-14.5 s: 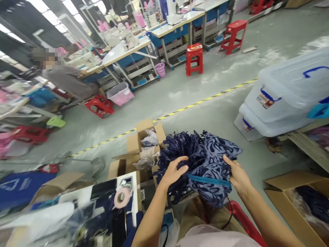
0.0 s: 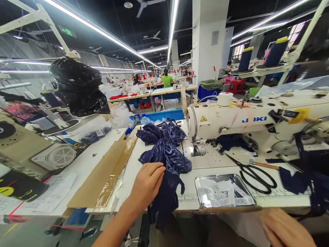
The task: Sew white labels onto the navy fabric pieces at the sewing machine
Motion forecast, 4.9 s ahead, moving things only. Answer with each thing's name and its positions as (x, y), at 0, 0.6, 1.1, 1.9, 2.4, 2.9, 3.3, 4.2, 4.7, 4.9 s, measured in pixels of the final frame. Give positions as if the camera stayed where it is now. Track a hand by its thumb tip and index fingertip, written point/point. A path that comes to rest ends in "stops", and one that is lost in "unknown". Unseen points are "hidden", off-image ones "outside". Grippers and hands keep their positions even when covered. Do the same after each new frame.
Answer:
navy patterned fabric stack: (164, 154) (163, 151) (156, 149) stops
navy fabric piece with straps: hidden hidden (188, 194) (193, 167) (195, 159) stops
black scissors: (252, 174) (254, 169) (258, 169) (266, 169) stops
left hand: (160, 174)/(167, 172) (164, 178)/(172, 178) (177, 184)/(184, 189) (184, 164)/(185, 163) (188, 161)/(188, 157) (188, 163)/(188, 159) (187, 163)/(188, 159) (189, 163)/(189, 158) stops

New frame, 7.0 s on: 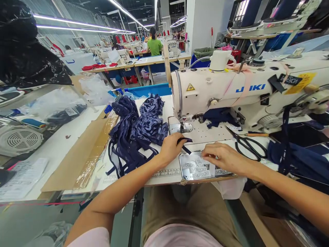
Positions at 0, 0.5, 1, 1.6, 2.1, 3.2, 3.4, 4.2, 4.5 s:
navy fabric piece with straps: (184, 143) (179, 144) (177, 140) (173, 144) (174, 145) (184, 136) stops
white label: hidden (188, 162) (194, 146) (178, 139) (177, 138) (182, 131) hidden hidden hidden
small navy fabric tab: hidden hidden hidden hidden hidden hidden (189, 128) (186, 135) (184, 135)
left hand: (185, 140)/(186, 142) (184, 142)/(184, 145) (183, 138)/(178, 142) (180, 136)/(176, 143) (181, 139)/(178, 142) (183, 139)/(181, 141) (182, 140)/(179, 142) (180, 138)/(179, 139) (180, 137)/(180, 138)
right hand: (204, 156)/(205, 161) (192, 170)/(192, 175) (196, 139)/(199, 143) (178, 133)/(182, 138) (178, 134)/(182, 139) (201, 126)/(199, 128) (195, 135)/(195, 135) (188, 132)/(189, 136) (187, 132)/(189, 136)

